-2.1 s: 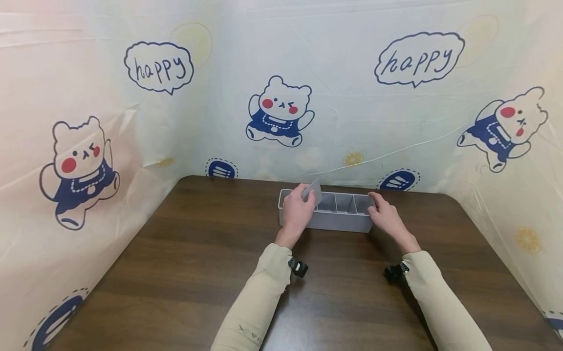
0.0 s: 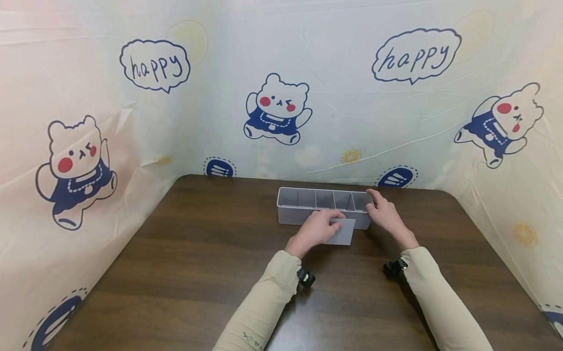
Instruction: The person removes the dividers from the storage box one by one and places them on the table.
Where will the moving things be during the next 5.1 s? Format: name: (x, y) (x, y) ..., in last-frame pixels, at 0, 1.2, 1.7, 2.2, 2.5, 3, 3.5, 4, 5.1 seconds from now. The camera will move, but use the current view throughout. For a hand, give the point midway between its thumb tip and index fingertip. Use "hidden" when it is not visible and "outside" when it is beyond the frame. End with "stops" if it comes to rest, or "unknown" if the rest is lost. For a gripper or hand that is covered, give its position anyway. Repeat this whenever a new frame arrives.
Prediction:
gray square plastic divider: (341, 231) (339, 246) (339, 247) (338, 250) stops
left hand: (336, 221) (333, 234) (331, 237) (330, 239) (330, 239) (330, 239) (331, 233) (328, 223) (322, 201)

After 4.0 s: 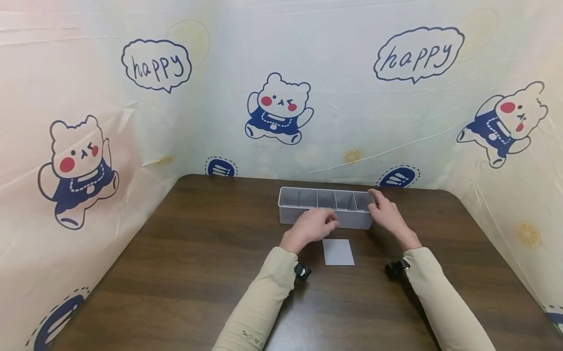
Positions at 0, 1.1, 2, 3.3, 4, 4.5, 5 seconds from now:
left hand: (329, 223) (323, 201) (315, 193) (312, 198) (312, 206) stops

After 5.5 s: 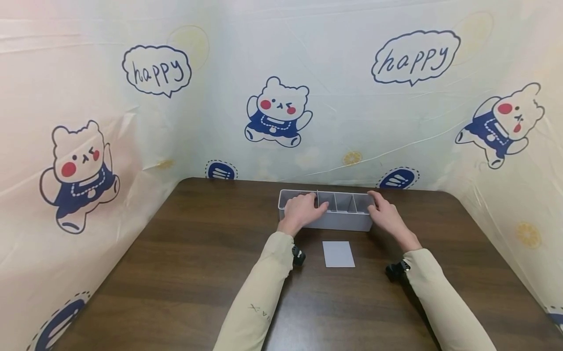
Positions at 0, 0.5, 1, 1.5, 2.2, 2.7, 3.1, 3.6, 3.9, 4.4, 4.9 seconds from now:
gray square plastic divider: (317, 199) (317, 198) (318, 196) (319, 195) (318, 192) (315, 191) (316, 190) (311, 186) (307, 184) (310, 184) (309, 188)
left hand: (313, 205) (313, 200) (313, 199) (314, 198) (313, 192) (309, 191) (303, 190) (297, 184) stops

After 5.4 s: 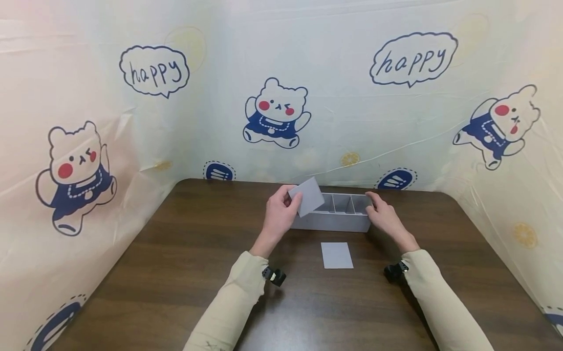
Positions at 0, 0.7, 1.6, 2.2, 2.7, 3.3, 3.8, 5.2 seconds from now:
gray square plastic divider: (307, 197) (309, 209) (306, 227) (306, 239) (304, 244) (302, 247) (302, 249) (302, 254)
left hand: (293, 193) (295, 204) (294, 220) (296, 230) (294, 234) (293, 236) stops

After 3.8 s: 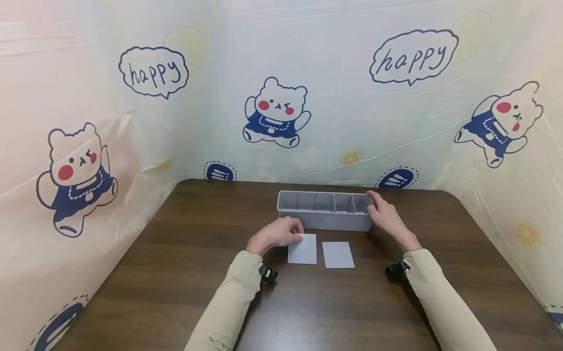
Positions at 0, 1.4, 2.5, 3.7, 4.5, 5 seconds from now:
left hand: (293, 238) (295, 240) (309, 216) (324, 202) (329, 202) (329, 203)

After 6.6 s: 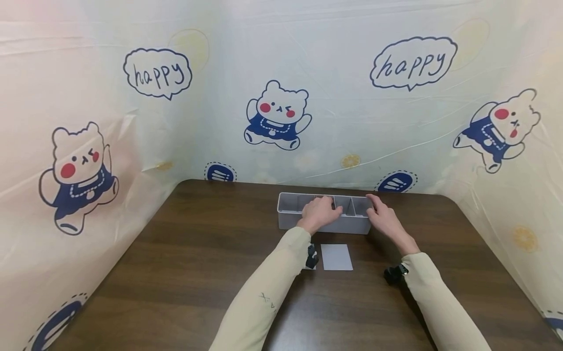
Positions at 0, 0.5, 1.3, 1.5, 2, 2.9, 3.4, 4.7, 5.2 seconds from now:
gray square plastic divider: (334, 203) (335, 202) (336, 200) (336, 199) (337, 197) (337, 194) (337, 193) (338, 188) (331, 191)
left hand: (329, 211) (331, 206) (332, 202) (332, 201) (332, 198) (330, 200) (331, 199) (329, 186) (317, 187)

